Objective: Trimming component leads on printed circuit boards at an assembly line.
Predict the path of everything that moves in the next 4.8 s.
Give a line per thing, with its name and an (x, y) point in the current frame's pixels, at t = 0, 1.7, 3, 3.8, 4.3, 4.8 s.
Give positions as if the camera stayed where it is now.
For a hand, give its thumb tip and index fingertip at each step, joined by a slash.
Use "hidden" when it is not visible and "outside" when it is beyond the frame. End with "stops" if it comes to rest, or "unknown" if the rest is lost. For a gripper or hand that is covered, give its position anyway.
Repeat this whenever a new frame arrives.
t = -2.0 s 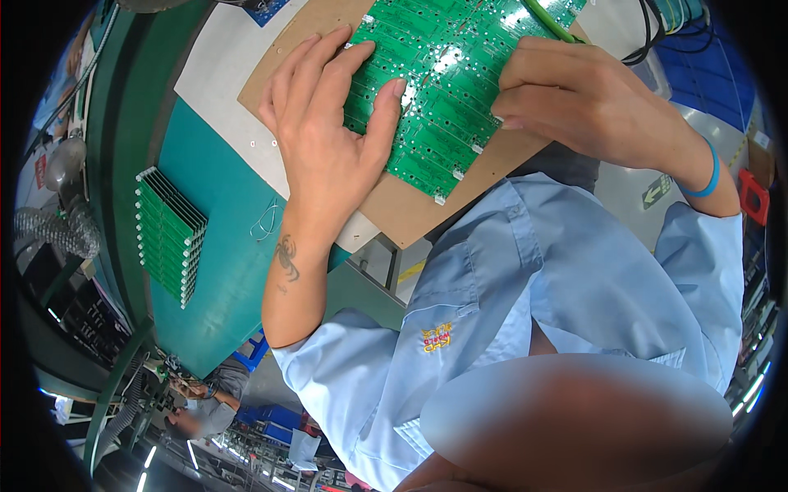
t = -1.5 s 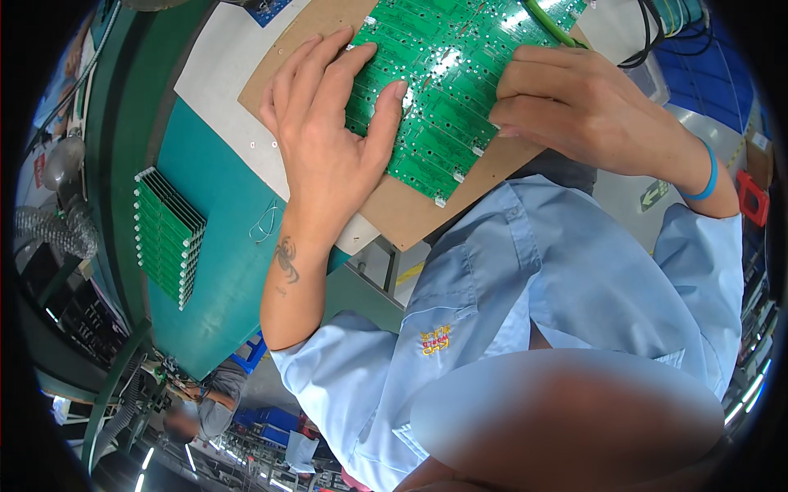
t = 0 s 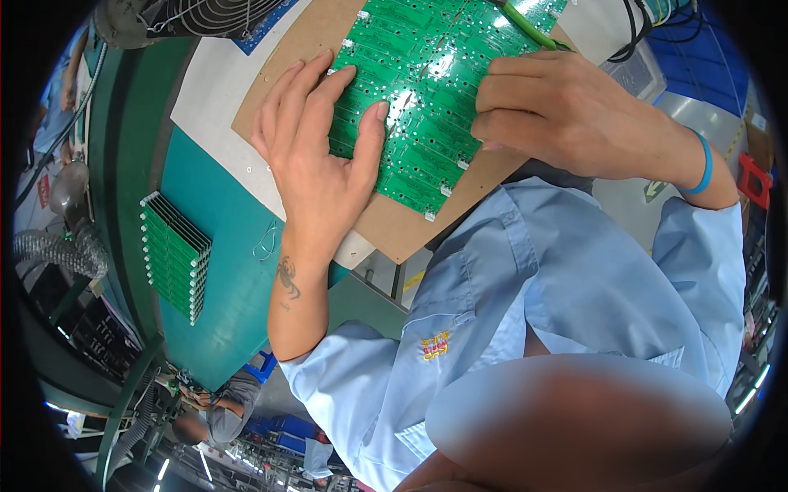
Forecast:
left hand: (380, 114)/(355, 78) (386, 107)/(364, 74) (452, 149)/(463, 135) (452, 149)/(465, 143) (451, 149)/(465, 146) unknown
right hand: (506, 132)/(522, 127) (510, 141)/(496, 128) (496, 146)/(492, 137) (488, 149)/(487, 137) (489, 150)/(488, 140) unknown

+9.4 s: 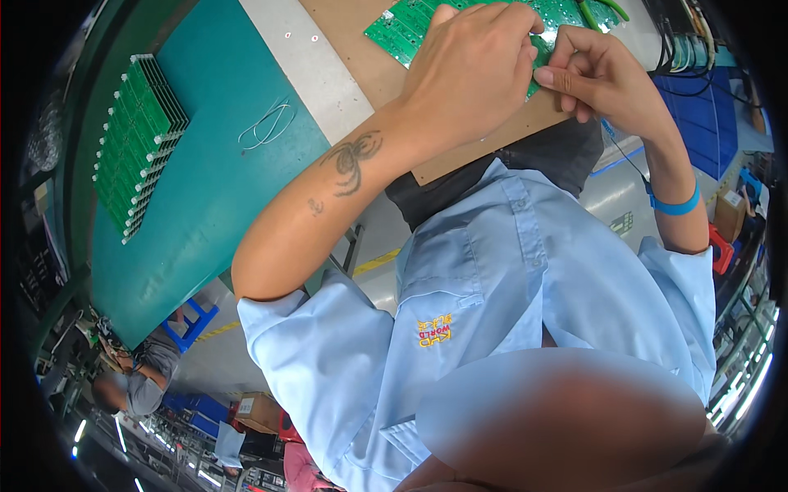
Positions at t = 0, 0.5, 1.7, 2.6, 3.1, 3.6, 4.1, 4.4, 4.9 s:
green printed circuit board panel: (495, 5) (495, 5) (495, 5) (495, 5) outside outside outside outside outside
green-handled pliers: (592, 9) (592, 9) outside (664, 30) hidden hidden hidden hidden hidden
left hand: (530, 48)/(534, 43) (529, 45)/(532, 42) (488, 101)/(512, 72) (471, 95)/(500, 45) (443, 89)/(459, 26) (446, 83)/(481, 41) (449, 81)/(486, 41) (464, 80)/(480, 32) (482, 77)/(504, 32)
right hand: (530, 76)/(550, 81) (535, 79)/(560, 81) (613, 4)/outside (634, 13)/outside (607, 19)/outside (602, 16)/outside (608, 13)/outside (611, 9)/outside (615, 10)/outside

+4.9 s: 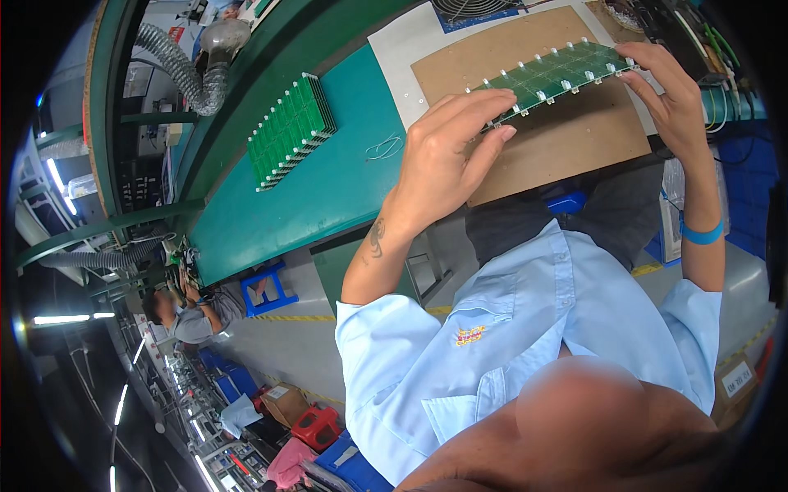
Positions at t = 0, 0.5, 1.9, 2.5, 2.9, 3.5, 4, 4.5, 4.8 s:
green printed circuit board panel: (548, 76) (548, 77) (528, 107) (525, 106) (522, 106) (537, 106) (594, 83) (547, 72) (567, 71)
left hand: (504, 134)/(513, 104) (506, 131)/(513, 113) (543, 153)/(539, 140) unknown
right hand: (624, 73)/(618, 50) (629, 70)/(620, 49) (644, 146)/(637, 135) (653, 137)/(642, 123) (610, 170)/(596, 150) (564, 273)/(550, 264) (626, 347)/(614, 365) (583, 99)/(584, 62) (566, 90)/(572, 71)

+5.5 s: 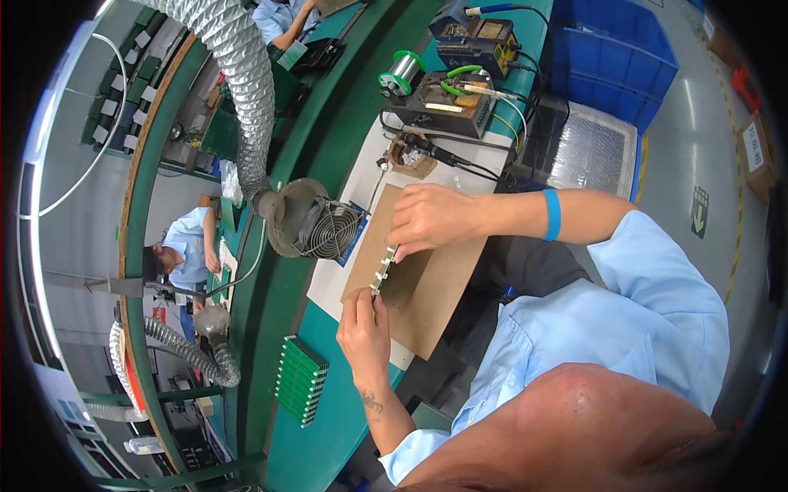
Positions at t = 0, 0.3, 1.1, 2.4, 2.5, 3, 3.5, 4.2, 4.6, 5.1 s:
green printed circuit board panel: (385, 262) (384, 267) (384, 268) (391, 258) (394, 261) (397, 280) (405, 289) (403, 299) (394, 299) (373, 304)
left hand: (377, 302)/(371, 291) (371, 307)/(366, 294) (372, 304)/(369, 291) (363, 305)/(362, 296) (366, 314)/(365, 305) (370, 343)/(360, 333) (383, 345)/(374, 337) (380, 347)/(355, 343) (380, 359)/(346, 355) (384, 376)/(357, 361)
right hand: (400, 253)/(394, 240) (394, 257)/(397, 242) (397, 256)/(400, 241) (410, 240)/(374, 219) (413, 240)/(371, 212) (435, 229)/(412, 230) (440, 232)/(423, 235) (435, 242)/(422, 240) (437, 240)/(423, 229) (411, 237)/(402, 234)

